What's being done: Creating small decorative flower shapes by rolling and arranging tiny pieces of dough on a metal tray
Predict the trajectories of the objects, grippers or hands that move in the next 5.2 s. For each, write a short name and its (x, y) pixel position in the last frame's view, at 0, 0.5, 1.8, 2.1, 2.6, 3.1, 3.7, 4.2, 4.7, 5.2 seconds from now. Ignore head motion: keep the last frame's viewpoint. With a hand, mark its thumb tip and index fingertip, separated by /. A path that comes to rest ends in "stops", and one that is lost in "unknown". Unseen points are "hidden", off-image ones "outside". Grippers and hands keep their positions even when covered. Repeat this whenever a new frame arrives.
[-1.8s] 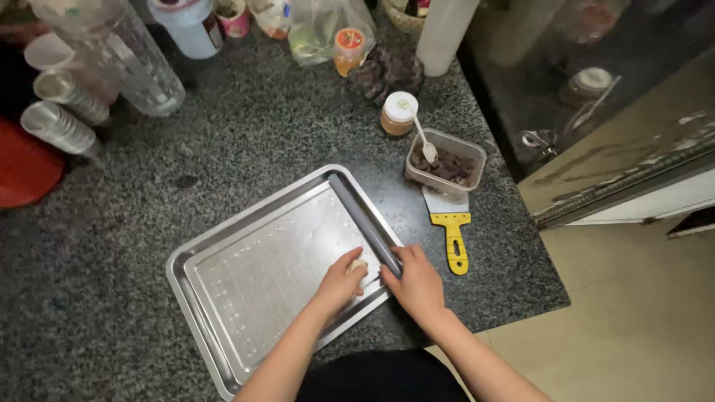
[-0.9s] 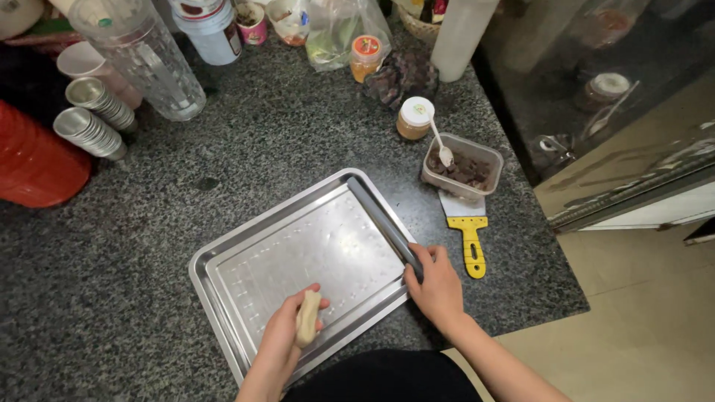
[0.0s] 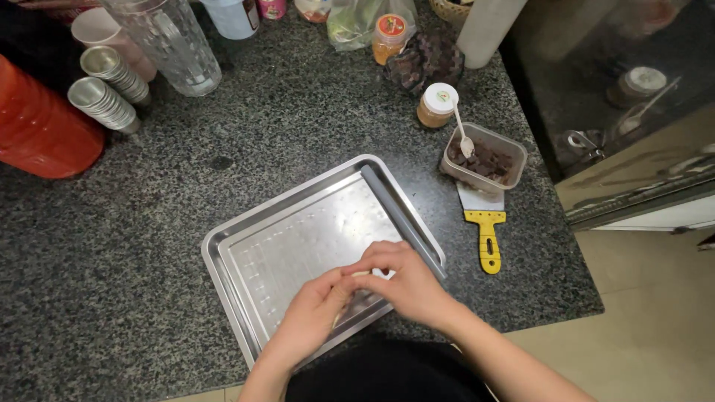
large lump of dough: (347, 293) (353, 284) (335, 332) (336, 340) (334, 326) (336, 325) (337, 331) (338, 341) (337, 335) (336, 341)
tiny dough petal: hidden hidden (355, 258) (355, 261) (351, 273) (352, 264) (356, 269) (356, 268) (356, 262) (352, 268)
left hand: (354, 278)/(367, 286) (369, 277)/(373, 286) (348, 263)/(353, 256) (347, 271)/(353, 258) (342, 267)/(338, 255) (350, 268)/(348, 259) (344, 266)/(355, 267) (349, 272)/(349, 257) (354, 273)/(355, 256) (353, 271)/(360, 265)
right hand: (347, 281)/(343, 275) (370, 251)/(366, 256) (366, 268)/(358, 253) (361, 265)/(359, 265) (355, 279)/(342, 269) (357, 275)/(346, 264) (358, 271)/(356, 274) (358, 269)/(351, 274) (360, 268)/(361, 270) (358, 275)/(360, 277)

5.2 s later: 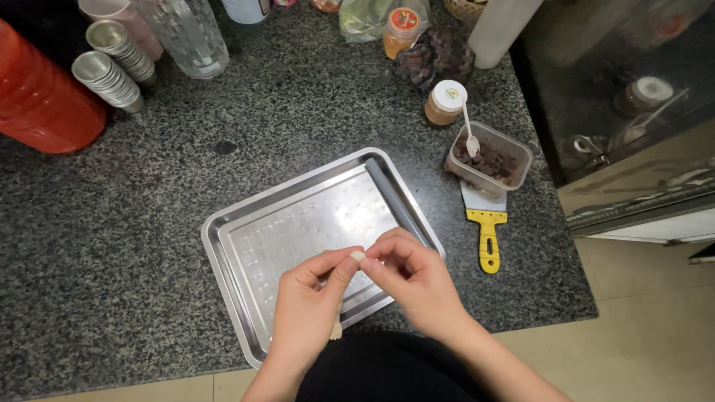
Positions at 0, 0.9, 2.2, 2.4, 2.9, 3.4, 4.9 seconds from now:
large lump of dough: (336, 328) hidden hidden hidden (324, 306) (324, 306) (328, 265)
tiny dough petal: (357, 256) (348, 255) (370, 263) (326, 248) (266, 227) (274, 218) (272, 222)
left hand: (358, 259)/(364, 253) (350, 257)/(368, 267) (353, 256)/(372, 273) (362, 270)/(364, 255) (266, 237)/(265, 223) (272, 223)/(275, 216) (310, 249)/(319, 235)
right hand: (364, 263)/(365, 265) (366, 263)/(361, 250) (365, 275)/(360, 256) (362, 279)/(353, 262) (381, 261)/(375, 245) (394, 250)/(386, 241) (349, 302)/(349, 252)

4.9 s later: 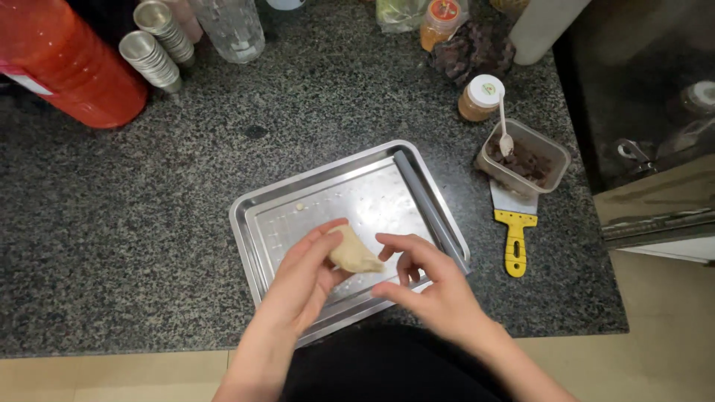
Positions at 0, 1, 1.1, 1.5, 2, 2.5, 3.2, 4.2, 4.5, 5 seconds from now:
large lump of dough: (353, 252) (371, 279) (370, 266) (371, 265) (352, 264) (358, 286) (345, 274) (345, 277) (346, 274) (357, 280)
tiny dough petal: hidden (402, 259) (406, 255) (400, 249) (393, 243) (392, 255) (388, 246) (387, 246) (388, 248) (393, 244)
left hand: (337, 236)/(345, 223) (392, 250)/(406, 265) (398, 249)/(409, 262) (400, 262)/(402, 269) (395, 249)/(391, 240) (383, 239)/(378, 281) (381, 248)/(384, 249) (385, 253)/(387, 235) (383, 250)/(393, 250) (397, 254)/(410, 245)
right hand: (374, 290)/(376, 241) (393, 260)/(388, 250) (397, 255)/(394, 255) (428, 226)/(418, 234) (395, 256)/(394, 239) (388, 266)/(387, 244) (397, 252)/(383, 246) (395, 253)/(386, 250) (393, 257)/(397, 259) (398, 257)/(400, 250)

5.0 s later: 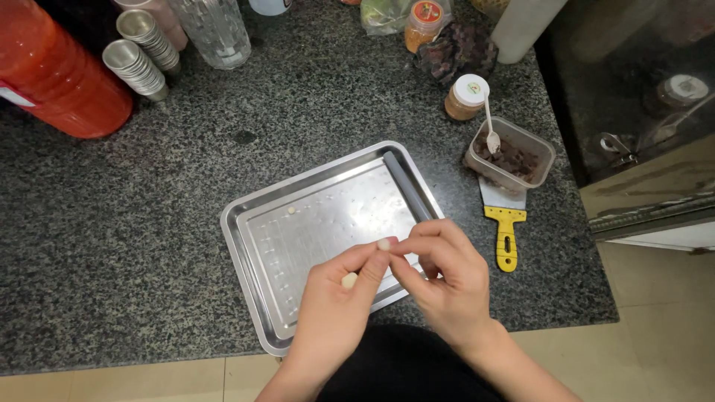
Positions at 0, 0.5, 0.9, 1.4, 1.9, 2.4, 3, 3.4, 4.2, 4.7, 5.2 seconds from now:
large lump of dough: (350, 280) (343, 277) (358, 312) (351, 312) (339, 289) (269, 254) (273, 225) (274, 225) (277, 226) (346, 264) (359, 265)
tiny dough petal: (384, 243) (372, 241) (390, 251) (385, 255) (318, 240) (284, 233) (288, 212) stops
left hand: (388, 253)/(401, 244) (374, 249)/(388, 253) (383, 260)/(395, 264) (378, 257)/(391, 260) (376, 263)/(371, 238) (287, 239)/(284, 230) (290, 220)/(289, 219) (290, 216)/(289, 216) (291, 220)/(283, 211) (309, 211)/(349, 207) (386, 251)/(390, 284)
right hand: (390, 256)/(391, 248) (387, 254)/(379, 234) (395, 256)/(380, 249) (388, 262)/(372, 247) (377, 271)/(368, 257) (381, 272)/(377, 241) (380, 267)/(379, 240) (378, 267)/(375, 241) (379, 277)/(376, 249) (365, 271)/(360, 243) (385, 257)/(378, 260)

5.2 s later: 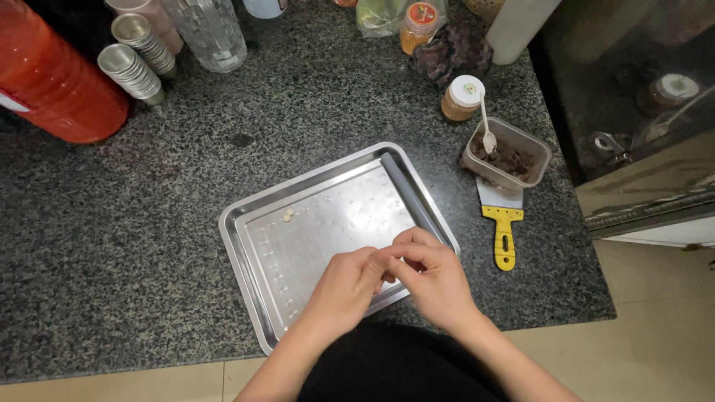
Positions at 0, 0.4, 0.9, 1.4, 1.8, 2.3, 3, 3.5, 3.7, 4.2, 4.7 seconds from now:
large lump of dough: (358, 265) (370, 265) (355, 294) (360, 306) (356, 296) (357, 304) (359, 311) (347, 276) (337, 270) stops
tiny dough petal: hidden (421, 222) (390, 256) (391, 256) (391, 249) (391, 255) (390, 256) (383, 246) (375, 245) (376, 244) (356, 236)
left hand: (385, 251)/(389, 284) (396, 244)/(393, 276) (384, 242)/(395, 263) (379, 241)/(388, 278) (384, 248)/(390, 257) (382, 243)/(394, 273) (384, 251)/(389, 277) (384, 254)/(381, 238) (377, 249)/(372, 237) (370, 243)/(386, 259) (357, 241)/(374, 238)
right hand: (383, 257)/(377, 260) (424, 226)/(417, 227) (388, 270)/(395, 252) (391, 261)/(398, 262) (400, 252)/(388, 247) (395, 261)/(398, 259) (397, 255)/(394, 257) (390, 251)/(383, 245) (386, 252)/(374, 243) (378, 251)/(384, 254) (382, 252)/(372, 239)

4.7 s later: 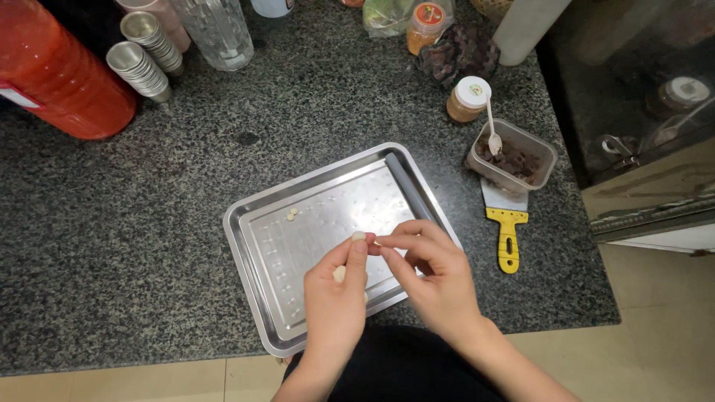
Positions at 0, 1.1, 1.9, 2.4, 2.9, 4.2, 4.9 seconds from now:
large lump of dough: (341, 275) (354, 298) (341, 299) (325, 263) (247, 314) (260, 308) (294, 275)
tiny dough petal: (359, 236) (384, 243) (368, 241) (357, 240) (301, 220) (288, 212) (284, 215)
left hand: (361, 241)/(377, 238) (375, 244)/(383, 259) (362, 241)/(365, 256) (354, 237)/(363, 253) (235, 268)/(247, 267) (248, 266)/(260, 262) (258, 249)/(263, 242)
right hand: (385, 252)/(375, 239) (383, 251)/(369, 237) (364, 248)/(366, 245) (353, 248)/(346, 235) (309, 223)/(302, 219) (294, 215)/(290, 213) (298, 286)/(287, 267)

